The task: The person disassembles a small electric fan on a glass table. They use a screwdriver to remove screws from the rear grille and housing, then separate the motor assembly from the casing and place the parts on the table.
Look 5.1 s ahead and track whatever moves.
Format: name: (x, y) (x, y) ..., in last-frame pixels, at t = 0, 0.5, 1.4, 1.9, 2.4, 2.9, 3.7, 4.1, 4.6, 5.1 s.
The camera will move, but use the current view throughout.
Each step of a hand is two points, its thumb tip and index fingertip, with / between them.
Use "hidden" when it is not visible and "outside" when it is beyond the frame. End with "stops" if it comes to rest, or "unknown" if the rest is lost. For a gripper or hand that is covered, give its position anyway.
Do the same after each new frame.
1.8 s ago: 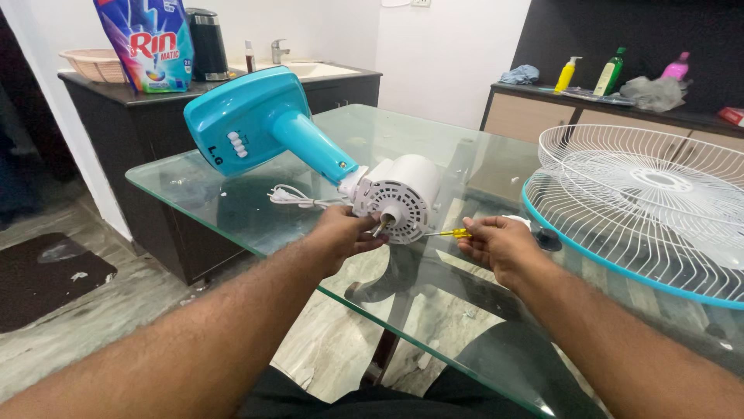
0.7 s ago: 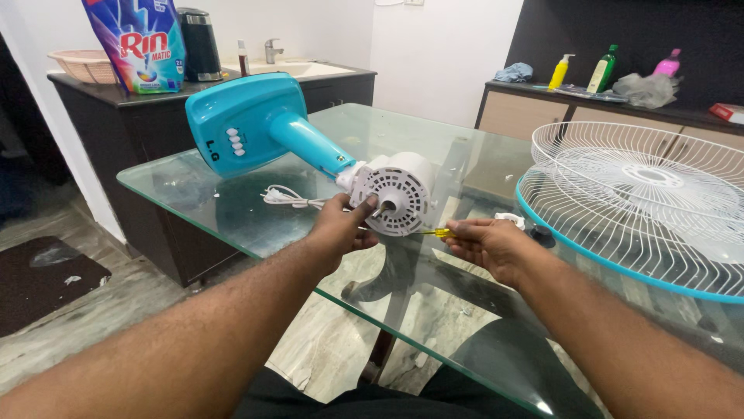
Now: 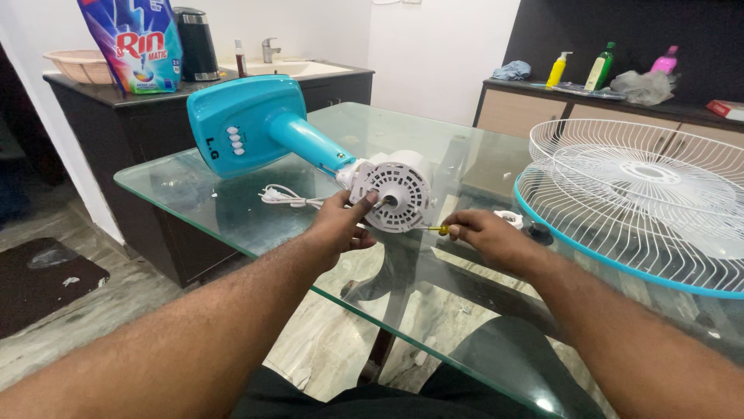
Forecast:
yellow-handled screwdriver: (443, 229) (443, 227) (434, 217) (426, 212) (431, 212) (425, 205) (415, 203) (415, 205) (419, 207) (416, 201)
round white slotted motor cover: (392, 197) (390, 194) (393, 171) (391, 154) (390, 156) (391, 155) (383, 154) stops
white cylindrical motor housing: (407, 163) (406, 161) (402, 185) (399, 198) stops
left hand: (374, 196)/(369, 201) (373, 192)/(365, 203) (376, 170)/(364, 149) (372, 151)/(365, 142) (368, 153)/(359, 149) (371, 155)/(356, 150) (364, 154)/(354, 150) (364, 153)/(362, 155) stops
right hand: (451, 229)/(445, 229) (439, 233)/(441, 236) (441, 223)/(437, 234) (433, 218)/(428, 235) (427, 221)/(431, 226) (426, 210)/(426, 222) (413, 203)/(407, 214) (415, 209)/(415, 230) (418, 214)/(424, 235) (411, 206)/(404, 217)

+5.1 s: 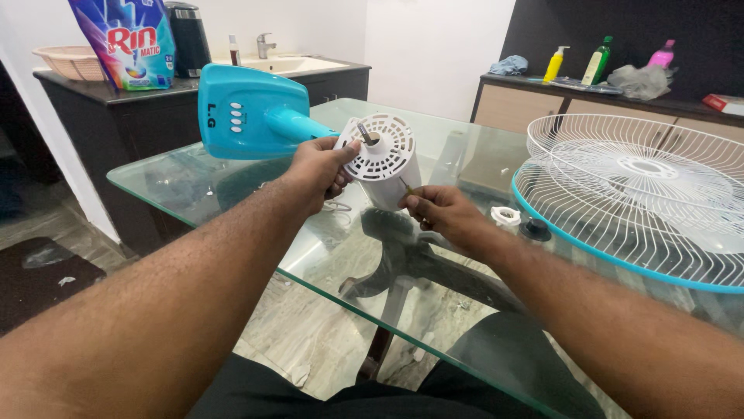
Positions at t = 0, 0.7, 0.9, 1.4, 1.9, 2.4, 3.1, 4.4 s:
yellow-handled screwdriver: (413, 193) (409, 186) (418, 195) (428, 187) (429, 211) (465, 185) (447, 181) (453, 174)
round white slotted motor cover: (378, 147) (376, 146) (376, 145) (378, 154) (384, 163) (387, 165) (407, 175) (413, 167)
white cylindrical motor housing: (391, 191) (388, 189) (387, 188) (394, 194) (421, 179) hidden hidden hidden
left hand: (358, 144)/(357, 150) (356, 144)/(355, 149) (356, 143)/(355, 147) (358, 152)/(358, 155) (354, 161)/(347, 159) (353, 161)/(353, 162) (371, 174)/(371, 172) (375, 167)/(366, 190)
right hand: (409, 198)/(401, 209) (402, 186)/(403, 211) (403, 181)/(406, 210) (412, 193)/(414, 184) (421, 222)/(428, 217) (447, 188)/(453, 188) (422, 187)/(436, 155) (428, 178)/(439, 153)

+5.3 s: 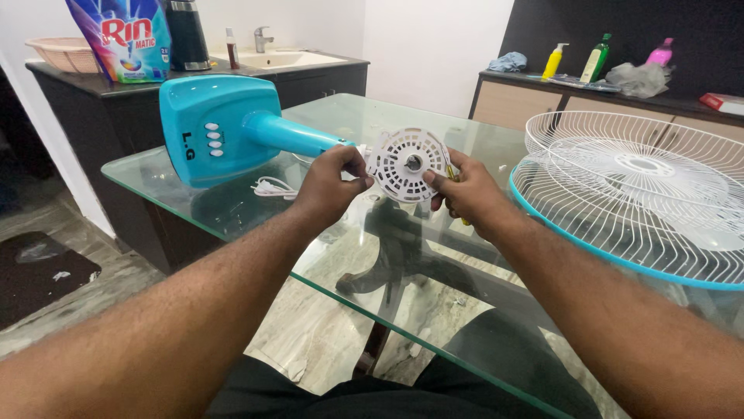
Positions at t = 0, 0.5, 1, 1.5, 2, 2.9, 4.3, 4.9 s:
yellow-handled screwdriver: (451, 173) (451, 173) (450, 175) (448, 186) (439, 204) hidden (507, 207) (507, 203)
round white slotted motor cover: (412, 165) (412, 167) (411, 169) (406, 175) (403, 188) (393, 211) (480, 182) (480, 181)
left hand: (373, 182)/(360, 174) (373, 185)/(359, 179) (374, 188)/(375, 141) (373, 198)/(374, 153) (356, 208)/(375, 152) (362, 203)/(374, 157) (361, 216)/(372, 163) (362, 218)/(371, 163)
right hand: (426, 177)/(431, 158) (427, 179)/(445, 145) (427, 177)/(440, 146) (423, 185)/(440, 154) (421, 198)/(438, 168) (416, 215)/(416, 182) (498, 178)/(493, 187) (493, 185)/(496, 192)

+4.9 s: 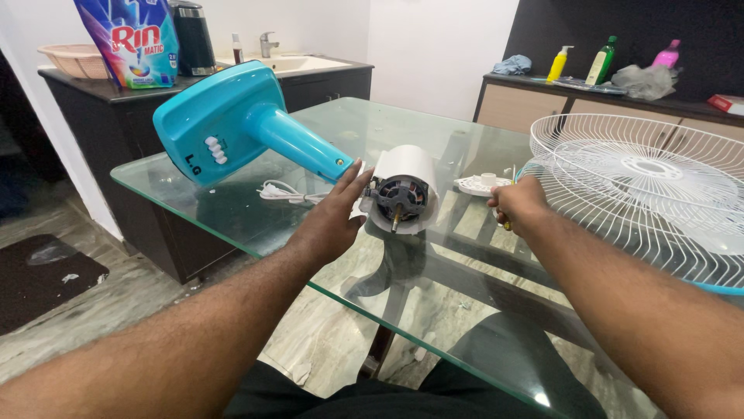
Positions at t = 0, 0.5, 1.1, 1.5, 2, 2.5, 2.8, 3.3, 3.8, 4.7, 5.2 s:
yellow-handled screwdriver: (509, 207) (496, 186) (457, 210) (458, 200) (455, 211) (450, 207) (448, 208) (451, 208) (447, 215) stops
white cylindrical motor housing: (406, 166) (406, 166) (406, 168) (405, 172) (401, 182) (396, 185) (396, 186) (399, 184) (398, 184) (402, 185) (404, 187)
left hand: (364, 222)/(373, 167) (364, 223)/(371, 168) (333, 186)/(318, 167) (334, 178)/(314, 172) (325, 170)/(334, 173) (320, 170)/(329, 169) (319, 168)/(328, 169) (317, 168)/(328, 170) (315, 167)/(325, 169) (323, 165)/(332, 170) (319, 154)/(335, 163)
right hand: (495, 189)/(498, 196) (475, 184)/(475, 179) (443, 188)/(438, 195) (438, 196)/(435, 198) (437, 169)/(432, 194) (427, 159)/(423, 194) (423, 158)/(423, 205) (426, 156)/(427, 197) (425, 155)/(420, 195) (433, 163)/(423, 196) (436, 161)/(425, 196)

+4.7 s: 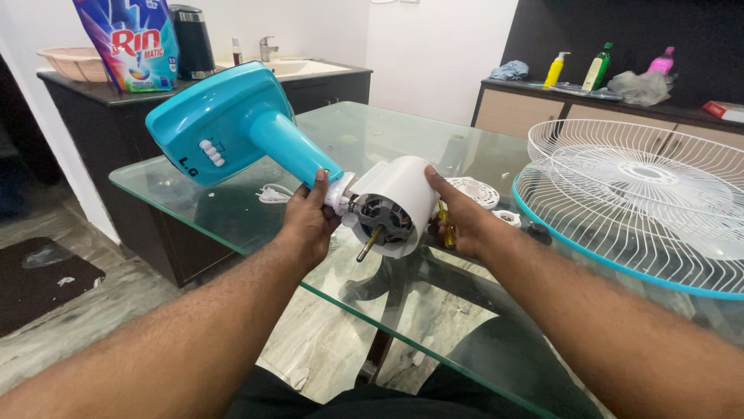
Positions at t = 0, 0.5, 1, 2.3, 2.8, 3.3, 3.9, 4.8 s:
left hand: (321, 170)/(330, 174) (317, 159)/(333, 168) (307, 148)/(321, 160) (309, 149)/(325, 164) (313, 156)/(326, 173) (317, 154)/(330, 170) (315, 154)/(328, 166) (300, 148)/(318, 161)
right hand: (431, 168)/(421, 201) (434, 167)/(422, 201) (425, 200)/(415, 198) (425, 197)/(417, 200) (430, 173)/(419, 212) (431, 167)/(419, 202) (444, 164)/(423, 198) (419, 215)/(427, 189)

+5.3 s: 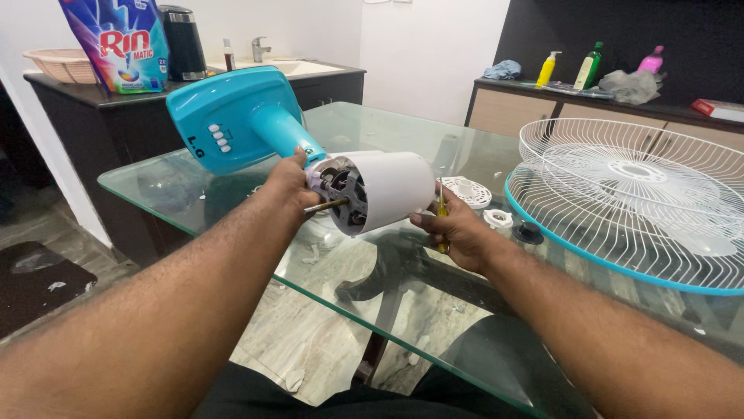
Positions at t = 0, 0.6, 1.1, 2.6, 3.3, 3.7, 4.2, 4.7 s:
yellow-handled screwdriver: (442, 212) (443, 214) (445, 216) (442, 220) (466, 215) (495, 204) (515, 152) (515, 112)
white cylindrical motor housing: (392, 187) (393, 194) (390, 198) (384, 202) (410, 199) (435, 190) (450, 171) (460, 147)
left hand: (298, 148)/(313, 163) (304, 151)/(322, 165) (298, 155)/(319, 166) (304, 146)/(316, 162) (289, 152)/(305, 167) (287, 156)/(303, 171) (290, 161)/(303, 176) (290, 170)/(315, 180)
right hand: (414, 221)/(421, 183) (428, 170)/(416, 199) (427, 179)/(421, 206) (423, 189)/(416, 207) (446, 187)/(440, 193) (470, 173)/(467, 182) (471, 154)/(492, 139) (468, 122)/(490, 103)

